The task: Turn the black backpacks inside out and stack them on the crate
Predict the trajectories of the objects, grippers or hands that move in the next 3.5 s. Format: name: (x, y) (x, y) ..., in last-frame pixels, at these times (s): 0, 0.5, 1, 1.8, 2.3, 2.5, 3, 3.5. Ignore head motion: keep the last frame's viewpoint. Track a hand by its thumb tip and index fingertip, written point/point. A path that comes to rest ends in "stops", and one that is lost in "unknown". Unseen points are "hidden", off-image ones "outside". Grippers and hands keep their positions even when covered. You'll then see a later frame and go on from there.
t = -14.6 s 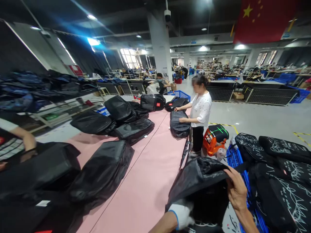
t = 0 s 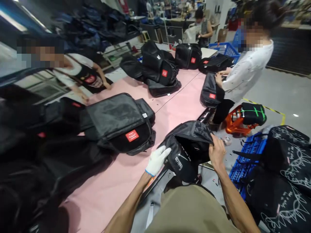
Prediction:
black backpack with white print: (187, 149) (187, 136) (186, 159) (220, 148) (215, 150) (213, 151) (212, 144) (214, 152)
left hand: (170, 149)/(164, 157) (138, 153)/(140, 152) (180, 146)/(186, 132) (218, 131)/(222, 130) unknown
right hand: (213, 143)/(211, 133) (202, 130)/(200, 122) (204, 154)/(201, 147) (235, 139)/(239, 149) unknown

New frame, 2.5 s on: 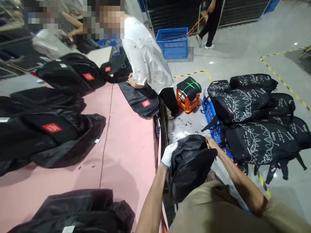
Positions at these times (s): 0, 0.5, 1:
black backpack with white print: (190, 165) (184, 162) (192, 166)
left hand: (180, 143)/(181, 145) (166, 149)/(164, 150) (170, 167)/(169, 167)
right hand: (204, 132)/(201, 140) (198, 138)/(199, 148) (193, 135)/(197, 139)

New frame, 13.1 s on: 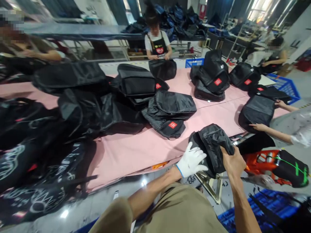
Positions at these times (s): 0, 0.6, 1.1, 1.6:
black backpack with red label: (213, 149) (203, 156) (201, 153) (223, 172)
left hand: (207, 170)/(206, 155) (180, 177)/(183, 176) (194, 164)/(201, 157) (213, 189)/(215, 187)
right hand: (223, 146)/(228, 148) (229, 135)/(234, 133) (206, 147)/(218, 134) (252, 189)/(252, 183)

